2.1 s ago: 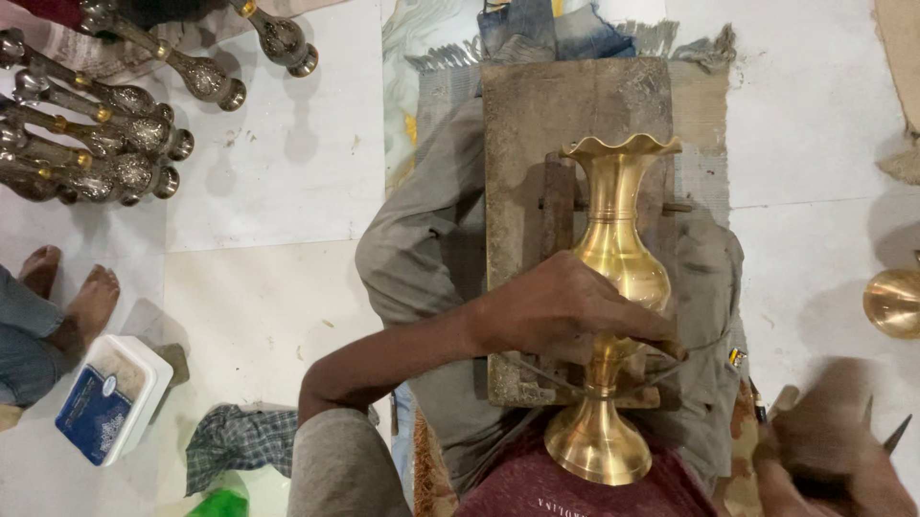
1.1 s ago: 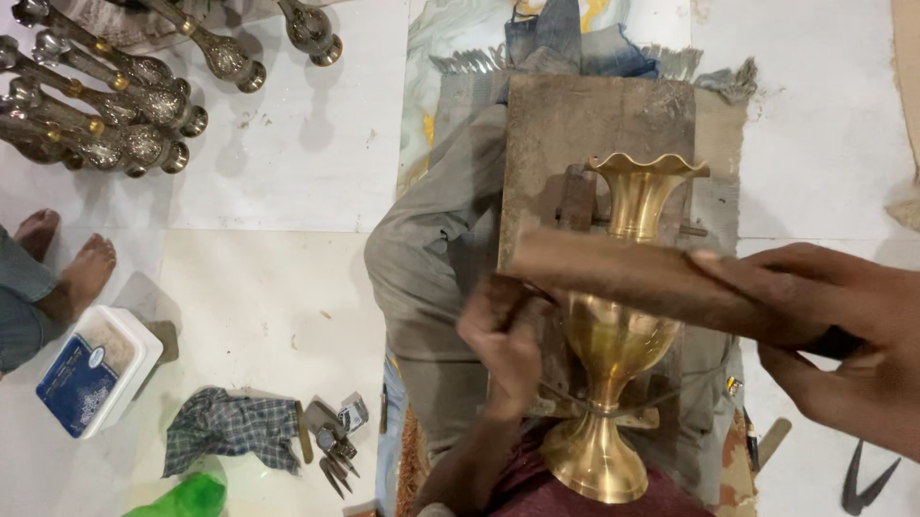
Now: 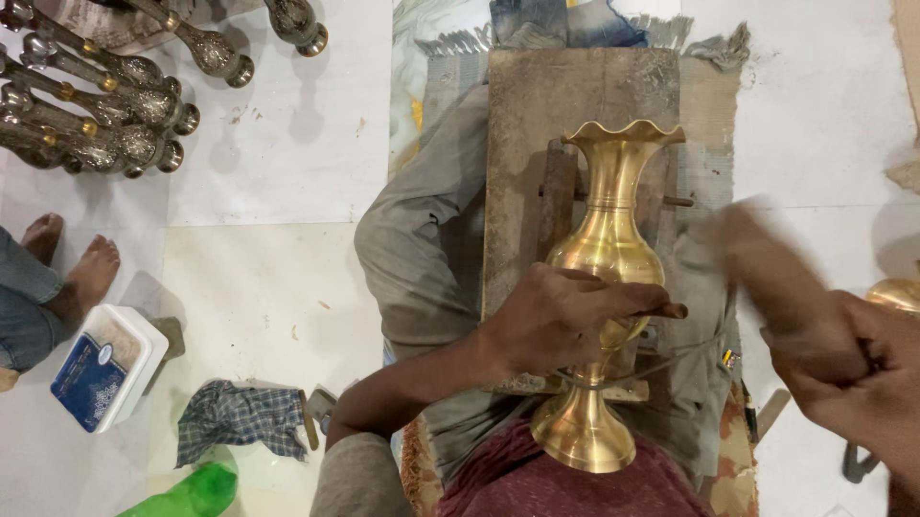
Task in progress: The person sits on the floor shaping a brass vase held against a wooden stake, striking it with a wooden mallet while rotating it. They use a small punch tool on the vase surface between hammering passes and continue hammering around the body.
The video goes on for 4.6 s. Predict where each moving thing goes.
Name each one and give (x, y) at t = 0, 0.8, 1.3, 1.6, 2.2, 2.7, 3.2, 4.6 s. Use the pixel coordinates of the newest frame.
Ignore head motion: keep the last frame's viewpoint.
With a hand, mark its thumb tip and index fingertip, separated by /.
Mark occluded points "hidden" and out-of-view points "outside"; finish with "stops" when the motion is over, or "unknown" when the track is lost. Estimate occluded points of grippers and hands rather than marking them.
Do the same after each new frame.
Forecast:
wooden mallet stick: (788, 294) (798, 369) (799, 498) (739, 468) (801, 477) (837, 406) (718, 292) (845, 359)
small metal punch: (666, 309) (678, 342) (677, 388) (675, 408) (687, 399) (659, 343) hidden (685, 331)
left hand: (619, 329)/(662, 295) (625, 341)/(676, 320) (640, 352)/(689, 377) (657, 373)/(681, 387) (644, 359)/(693, 380) (612, 323)/(665, 324) (586, 307)/(613, 305) (646, 340)/(686, 309)
right hand: (760, 347)/(773, 338) (747, 394)/(771, 390) (723, 442)/(727, 462) (712, 455)/(719, 462) (746, 456)/(758, 452) (844, 443)/(856, 416) (854, 371)/(833, 322) (857, 430)/(859, 381)

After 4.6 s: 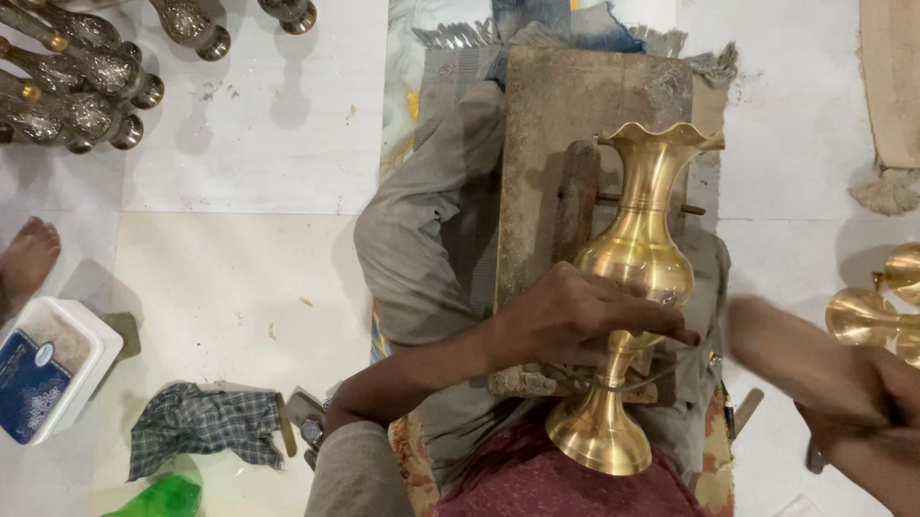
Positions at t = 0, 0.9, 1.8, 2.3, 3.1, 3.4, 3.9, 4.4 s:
wooden mallet stick: (805, 362) (772, 412) (821, 485) (878, 458) (618, 257) (612, 275) (595, 279) (578, 278)
small metal punch: (680, 335) (680, 355) (685, 407) (661, 364) (579, 309) (590, 319) (599, 321) (601, 327)
left hand: (640, 343)/(682, 314) (627, 340)/(694, 351) (652, 345)/(699, 389) (611, 341)/(667, 341) (579, 327)/(595, 310) (583, 318)/(593, 304) (586, 317)/(600, 305) (590, 326)/(606, 314)
right hand: (815, 426)/(817, 382) (766, 453)/(786, 438) (797, 452)/(838, 435) (852, 457)/(855, 424) (787, 324)/(767, 286) (742, 283)/(730, 261) (718, 277)/(718, 261) (730, 296)/(707, 274)

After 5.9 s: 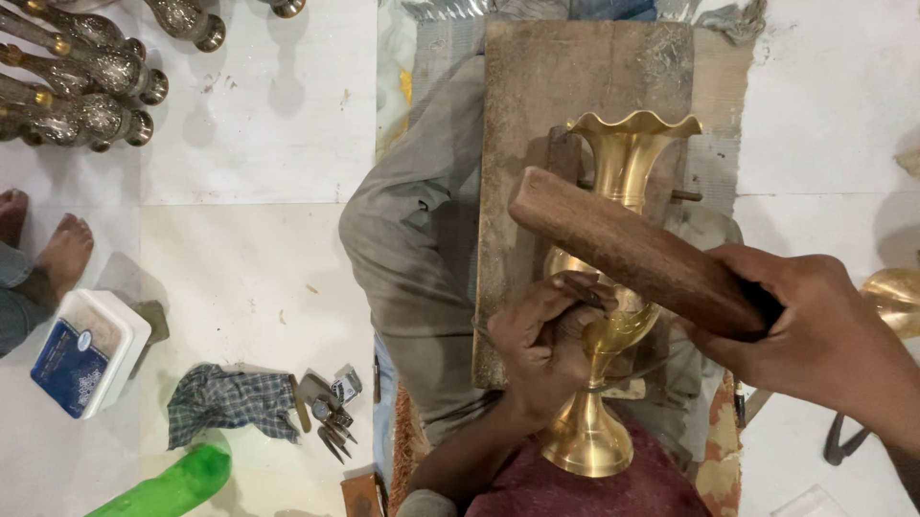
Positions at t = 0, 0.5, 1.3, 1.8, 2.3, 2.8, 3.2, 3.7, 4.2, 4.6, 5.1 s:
wooden mallet stick: (640, 254) (623, 252) (656, 274) (719, 337) (743, 415) (765, 295) (787, 268) (610, 295) (665, 289) (904, 357) (769, 393)
small metal punch: (581, 292) (600, 302) hidden hidden (662, 312) (650, 307) (644, 305) (577, 314) (520, 322) (675, 347) (692, 354)
left hand: (582, 308)/(602, 293) (578, 311)/(599, 286) (592, 339)/(620, 300) (646, 338)/(676, 316) (633, 313)/(672, 314) (621, 336)/(644, 285) (629, 349)/(632, 299) (600, 344)/(595, 325) (612, 350)/(631, 312) (648, 362)/(671, 321) (650, 350)/(691, 334)
right hand: (691, 338)/(695, 285) (740, 331)/(723, 277) (760, 342)/(757, 301) (745, 392)/(773, 369) (681, 415)/(703, 410) (730, 372)/(751, 345) (871, 370)/(845, 322) (773, 348)/(748, 299) (801, 366)/(781, 309) (808, 421)/(816, 373) (723, 415)/(752, 418)

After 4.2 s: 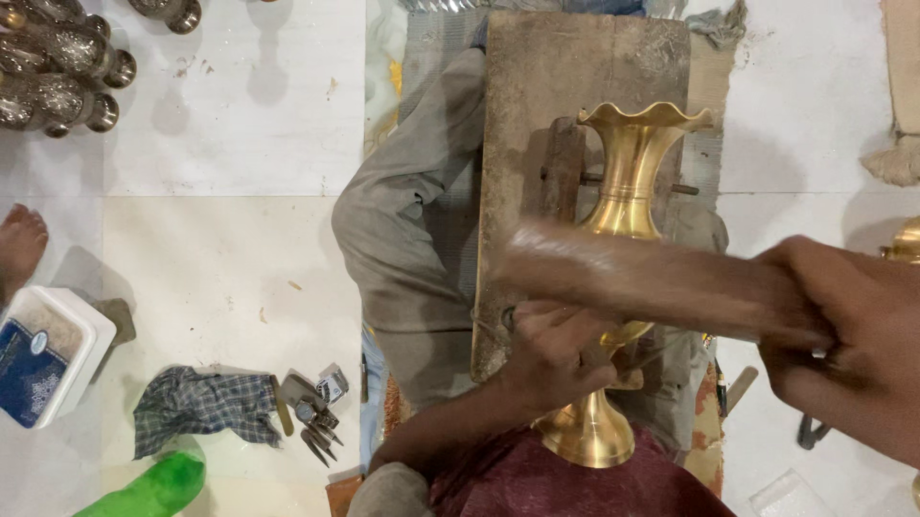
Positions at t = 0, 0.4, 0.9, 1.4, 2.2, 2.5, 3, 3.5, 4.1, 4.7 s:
wooden mallet stick: (654, 283) (869, 346) (746, 383) (879, 356) (633, 314) (630, 316) (724, 350) (802, 381) (708, 262) (633, 312)
small metal punch: (515, 316) (667, 337) (683, 344) (666, 320) (529, 327) (489, 329) hidden hidden (625, 307) hidden
left hand: (605, 342)/(624, 305) (640, 353)/(663, 312) (641, 342)/(682, 324) (623, 320)/(667, 296) (591, 334)/(583, 344) (584, 337)/(583, 339) (617, 343)/(617, 310) (613, 345)/(638, 329) (631, 348)/(632, 291) (560, 336)/(570, 313)
right hand: (782, 354)/(763, 300) (783, 408)/(790, 362) (704, 405)/(731, 407) (767, 389)/(791, 372) (800, 396)/(762, 329) (791, 389)/(758, 323) (837, 433)/(829, 376) (840, 415)/(846, 390) (707, 340)/(734, 317) (770, 373)/(750, 333)

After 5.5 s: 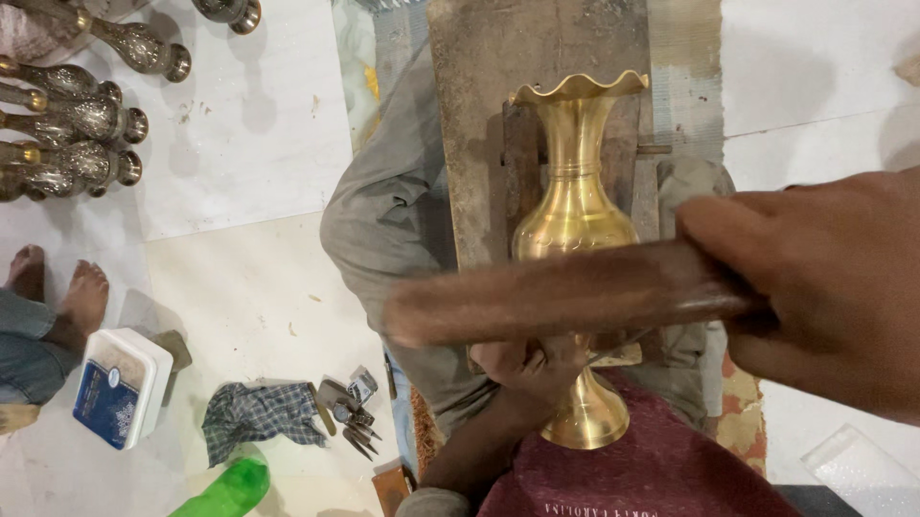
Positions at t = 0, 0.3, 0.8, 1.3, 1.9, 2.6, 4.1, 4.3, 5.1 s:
wooden mallet stick: (568, 294) (574, 286) (748, 245) (834, 389) (741, 444) (626, 281) (577, 295) (721, 291) (618, 436)
small metal punch: hidden hidden (601, 307) (629, 317) (637, 354) (544, 312) hidden (610, 309) (456, 284)
left hand: (548, 319)/(551, 293) (548, 321)/(553, 281) (553, 328)/(584, 284) (586, 349)/(621, 288) (586, 317)/(657, 333) (555, 327)/(545, 290) (540, 348)/(551, 313) (558, 343)/(583, 315) (474, 296)/(458, 267)
right hand: (741, 323)/(723, 277) (741, 320)/(726, 272) (734, 333)/(736, 288) (752, 384)/(770, 352) (667, 404)/(680, 411) (664, 340)/(668, 295) (708, 358)/(702, 300) (721, 371)/(724, 328) (620, 420)/(606, 393)

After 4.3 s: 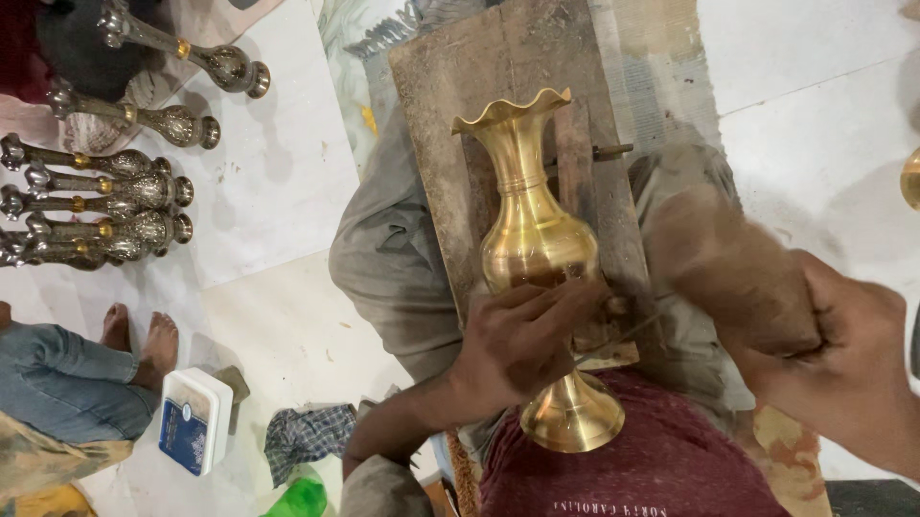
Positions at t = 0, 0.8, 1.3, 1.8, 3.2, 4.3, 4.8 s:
brass vase with wavy rim: (540, 261) (566, 249) (589, 241) (540, 259) stops
wooden mallet stick: (736, 273) (652, 435) (635, 433) (652, 305) (719, 290) (622, 303) (563, 372)
small metal punch: (611, 306) (461, 298) (538, 278) hidden hidden hidden hidden
left hand: (565, 345)/(582, 315) (479, 307)/(461, 281) (552, 280)/(558, 272) (574, 307)/(573, 300) (595, 328)/(598, 304) (542, 319)/(538, 300) (577, 348)/(557, 299)
right hand: (746, 358)/(745, 311) (654, 418)/(634, 391) (701, 448)/(676, 379) (826, 340)/(709, 276) (832, 357)/(762, 259) (779, 355)/(650, 288) (700, 415)/(586, 369)

